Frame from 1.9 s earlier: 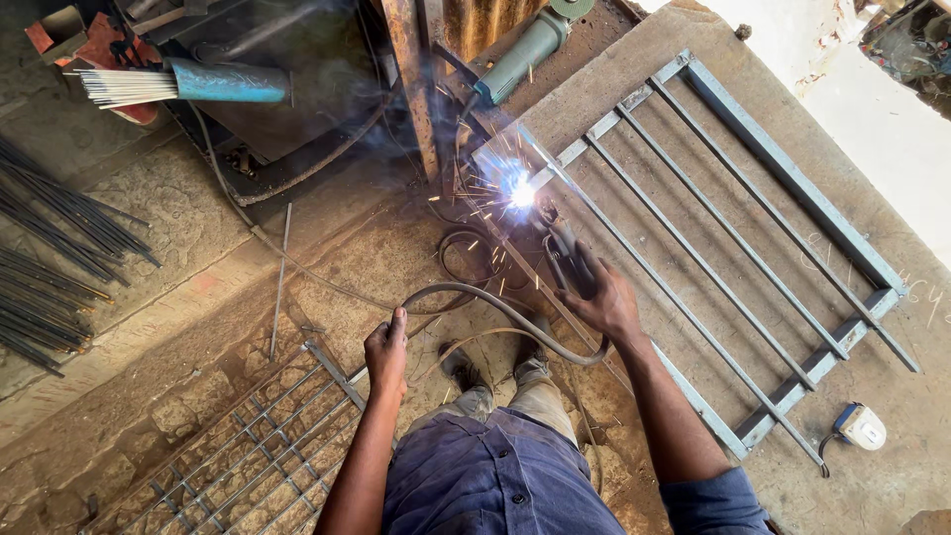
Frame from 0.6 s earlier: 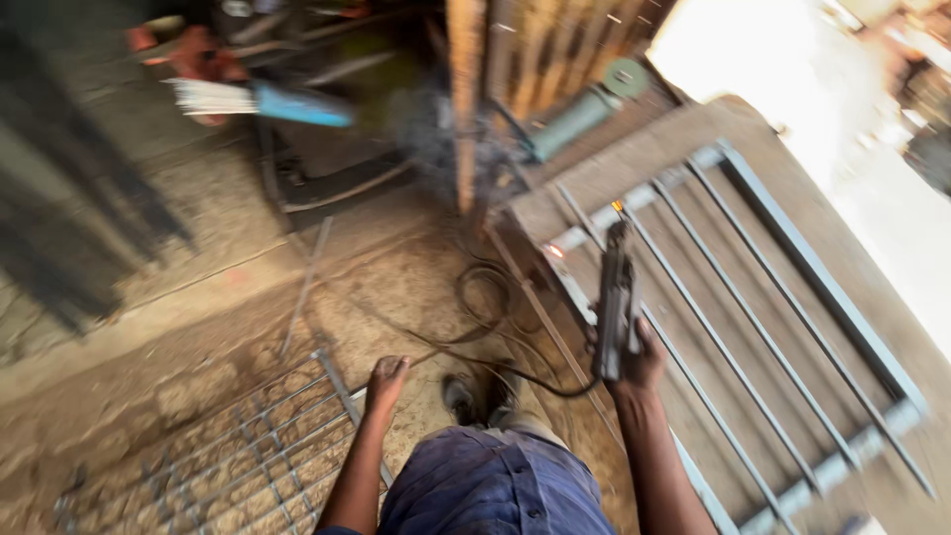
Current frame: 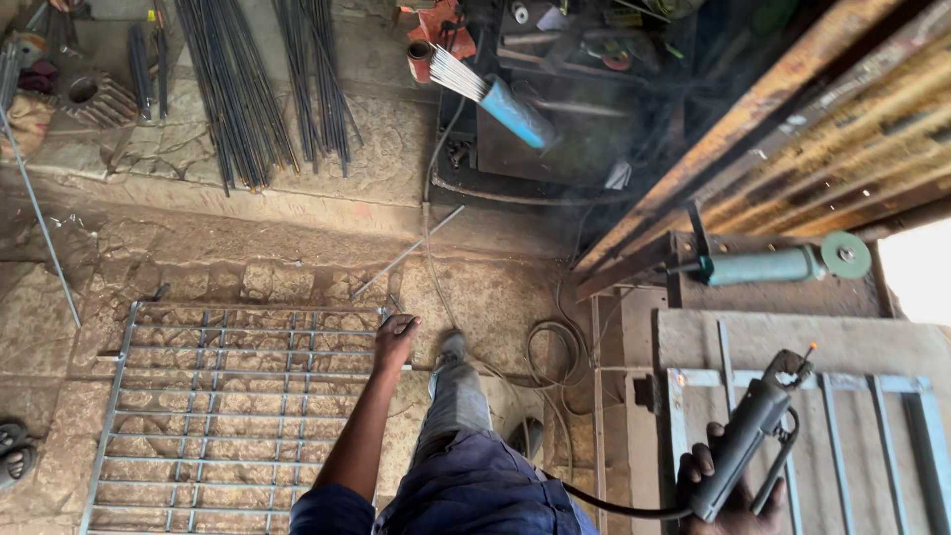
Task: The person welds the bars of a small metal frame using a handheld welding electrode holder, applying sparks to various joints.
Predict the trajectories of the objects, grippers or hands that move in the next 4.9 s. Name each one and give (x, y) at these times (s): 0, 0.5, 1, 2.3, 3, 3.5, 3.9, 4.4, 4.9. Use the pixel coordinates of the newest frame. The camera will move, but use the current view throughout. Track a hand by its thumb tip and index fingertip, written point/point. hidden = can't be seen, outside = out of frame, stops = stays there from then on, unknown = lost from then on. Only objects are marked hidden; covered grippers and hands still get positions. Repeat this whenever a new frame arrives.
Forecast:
black welding electrode holder: (750, 434) (695, 379) (688, 399) (650, 379) (627, 437) outside outside outside outside
black welding cable: (602, 504) (514, 393) (476, 337) (496, 362) (514, 374) (499, 493) (548, 524) (547, 490) (537, 485)
white welding rod: hidden hidden hidden (434, 84) (584, 249) (632, 355) (679, 443) (678, 448) (665, 424)
white welding rod: hidden hidden hidden (437, 94) (562, 230) (632, 349) (686, 440) (684, 446) (673, 421)
left hand: (422, 315)/(416, 314) (425, 178)/(421, 179) (451, 89)/(451, 102) (445, 60)/(456, 81) (569, 239)/(560, 245) (653, 386)/(649, 378) (678, 501)/(682, 491) (684, 523)/(690, 508) (684, 506)/(683, 491)
right hand: (781, 487)/(735, 430) (721, 414)/(692, 364) (685, 413)/(678, 379) (666, 424)/(653, 380) (587, 449)/(605, 422) outside outside outside outside

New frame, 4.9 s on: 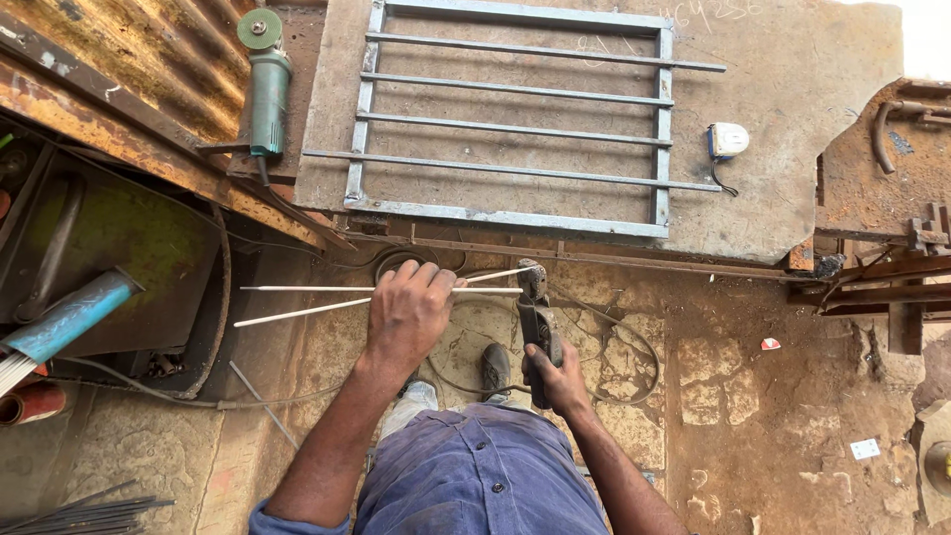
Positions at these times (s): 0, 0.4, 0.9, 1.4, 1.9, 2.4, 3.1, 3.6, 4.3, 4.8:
black welding electrode holder: (536, 334) (532, 328) (538, 328) (558, 328) (521, 243) (615, 63) (493, 105) (488, 138) stops
black welding cable: (473, 391) (472, 390) (476, 389) (474, 396) (482, 362) (424, 252) (446, 208) (446, 183) stops
white welding rod: (383, 297) (378, 297) (385, 300) (444, 243) outside (508, 33) (403, 65) (395, 92) (394, 88) (394, 85)
white welding rod: (380, 290) (378, 286) (394, 289) (211, 318) (428, 358) (329, 327) (366, 278) (389, 270) stops
left hand: (458, 284)/(447, 282) (462, 285)/(449, 283) (463, 287)/(451, 286) (267, 263)/(269, 259) (448, 354)/(456, 367) (341, 323)/(344, 352) (381, 261)/(372, 279) (415, 236)/(416, 212) (404, 256)/(414, 219) (407, 246)/(415, 217)
right hand: (529, 347)/(532, 351) (522, 346)/(529, 349) (526, 352)/(534, 334) (557, 337)/(548, 326) (600, 224)/(516, 210) (601, 67)/(624, 18) (490, 153)/(491, 71) (495, 169)/(477, 102) (496, 167)/(477, 108) (495, 161)/(474, 104)

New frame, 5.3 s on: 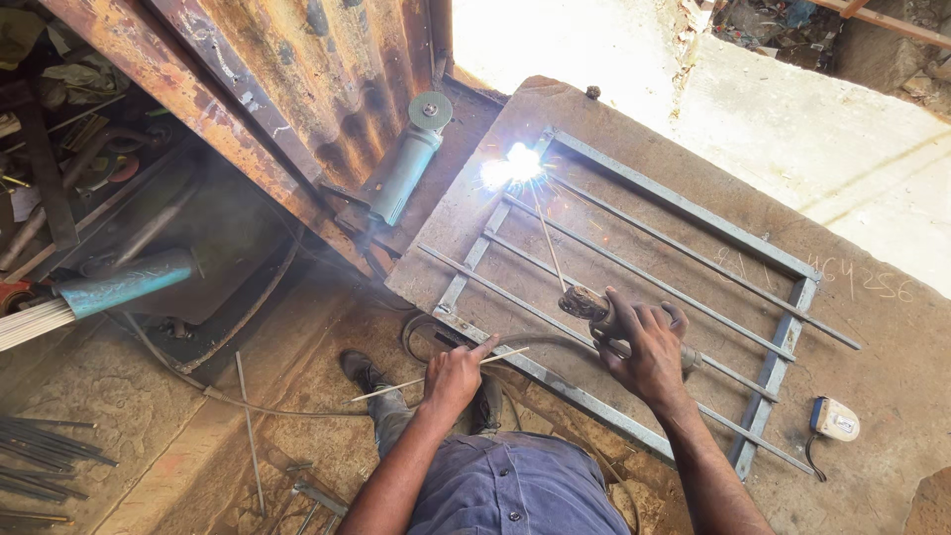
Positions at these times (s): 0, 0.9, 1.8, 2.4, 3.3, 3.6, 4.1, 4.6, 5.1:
black welding electrode holder: (612, 322) (621, 316) (642, 288) (637, 296) (609, 356) stops
black welding cable: (541, 336) (550, 341) (569, 348) (564, 348) (530, 342) stops
white welding rod: (547, 233) (558, 229) (574, 220) (571, 221) (530, 265) (530, 264) (534, 270) stops
right hand: (598, 346)/(610, 290) (604, 341)/(624, 281) (619, 329)/(653, 261) (616, 333)/(654, 265) (598, 378)/(611, 319) (597, 375)/(609, 318) (597, 376)/(610, 317) (598, 374)/(613, 315) (599, 375)/(617, 313)

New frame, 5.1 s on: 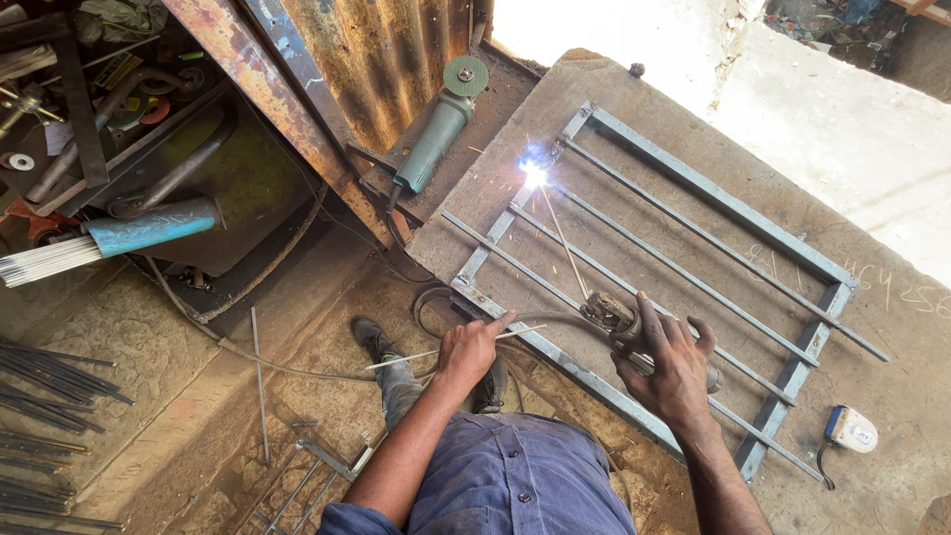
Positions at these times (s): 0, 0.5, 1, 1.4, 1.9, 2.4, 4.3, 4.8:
black welding electrode holder: (630, 333) (629, 330) (627, 337) (610, 379) (607, 375) (607, 372) hidden hidden
black welding cable: (550, 317) (549, 315) (545, 316) (565, 316) (562, 316) (562, 316) (564, 315) (582, 318)
white welding rod: (565, 244) (564, 243) (557, 245) (528, 282) (532, 285) (535, 282) hidden hidden
white welding rod: (456, 346) (455, 347) (454, 348) (455, 348) (453, 348) (456, 347) (488, 339) (495, 329)
left hand: (484, 333)/(511, 313) (484, 334)/(511, 312) (482, 333)/(508, 310) (483, 335)/(509, 311) (483, 334)/(509, 311) (483, 335)/(509, 310) (522, 328)/(535, 308) (525, 330)/(528, 306)
right hand: (615, 359)/(642, 297) (615, 356)/(643, 292) (609, 356)/(631, 302) (595, 400)/(612, 341) (596, 397)/(608, 335) (601, 394)/(613, 332) unknown

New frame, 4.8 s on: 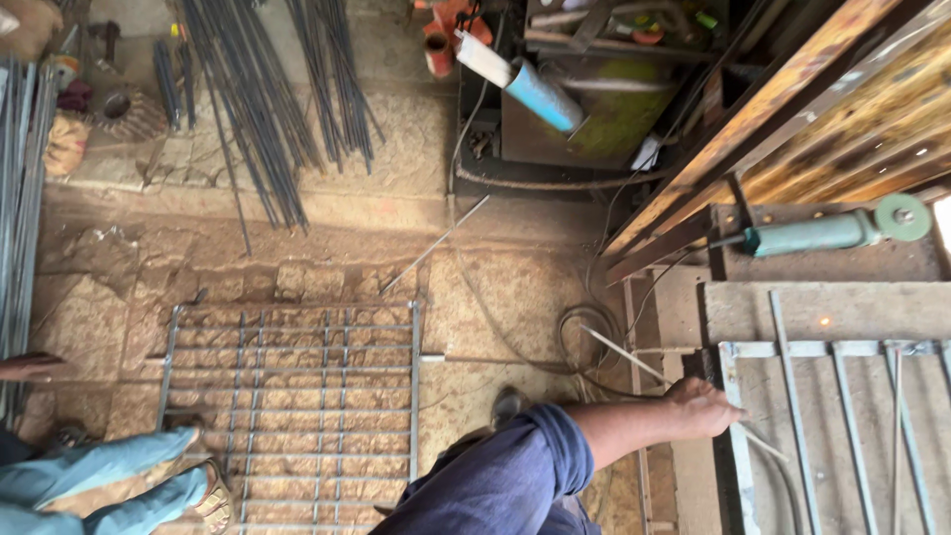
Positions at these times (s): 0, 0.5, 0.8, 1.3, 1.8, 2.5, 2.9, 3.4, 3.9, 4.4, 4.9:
black welding electrode holder: hidden hidden outside (793, 523) (803, 520) (800, 521) (799, 518) (783, 498) (761, 510) (742, 513) (750, 512)
black welding cable: (782, 473) (773, 471) (785, 462) (783, 453) (798, 461) (786, 447) (784, 446) (754, 429) (797, 476) stops
white welding rod: hidden hidden (824, 433) (814, 398) (821, 404) (819, 411) (820, 406) (816, 391) (789, 382) (762, 396) (766, 401)
white welding rod: (687, 394) (677, 388) (672, 377) (662, 373) (664, 373) (663, 374) (661, 372) (656, 370) (658, 370) stops
left hand: (716, 423)/(735, 411) (724, 419)/(721, 416) (719, 401)/(744, 406) (708, 386)/(735, 389) (708, 386)/(740, 396) (704, 387)/(737, 395) (706, 388)/(733, 394) (702, 386)/(734, 393) (700, 384)/(722, 388) (701, 385)/(737, 387) (704, 388)/(735, 392)

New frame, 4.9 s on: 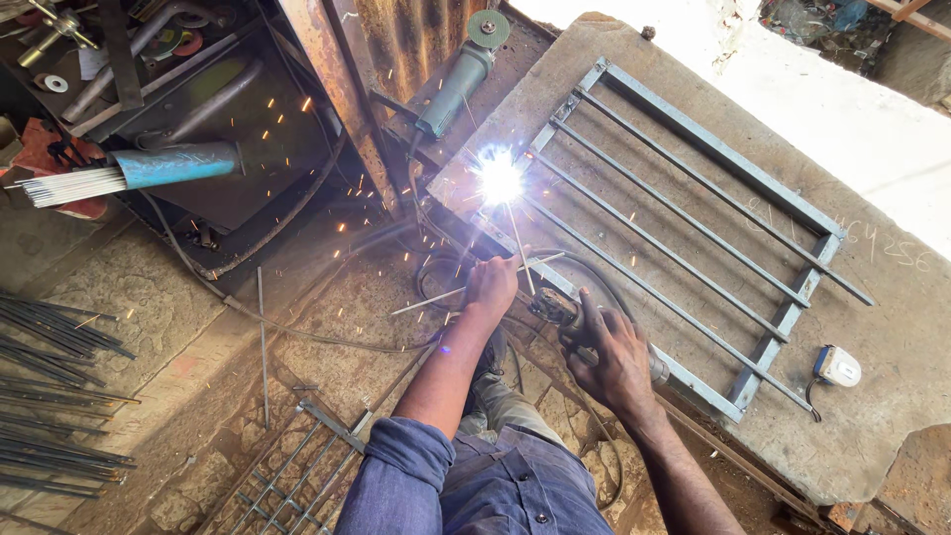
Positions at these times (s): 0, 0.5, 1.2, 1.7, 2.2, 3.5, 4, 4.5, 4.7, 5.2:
black welding electrode holder: (580, 325) (572, 318) (558, 312) (558, 312) (665, 325) (908, 456) (831, 333) (798, 327) (797, 325) (787, 327)
black welding cable: (591, 269) (588, 268) (590, 272) (591, 273) (589, 269) (782, 305) (772, 267) (759, 248) (756, 248) (747, 247)
white welding rod: (520, 248) (518, 240) (511, 234) (512, 233) (629, 195) outside (867, 252) (834, 246) (829, 244) (818, 247)
white welding rod: (477, 284) (477, 283) (475, 282) (473, 281) (469, 277) (705, 173) stops
left hand: (507, 267)/(525, 248) (509, 265)/(525, 246) (522, 269)/(526, 242) (519, 270)/(525, 244) (505, 266)/(522, 247) (719, 229)/(750, 191) (721, 240)/(746, 182) (735, 256)/(743, 188) stops
right hand: (570, 353)/(585, 288) (557, 351)/(583, 283) (543, 347)/(566, 273) (541, 346)/(568, 272) (624, 346)/(698, 298) (913, 444)/(933, 451) (792, 340)/(874, 331) (763, 334)/(831, 313) (763, 332)/(830, 309) (756, 335)/(818, 307)

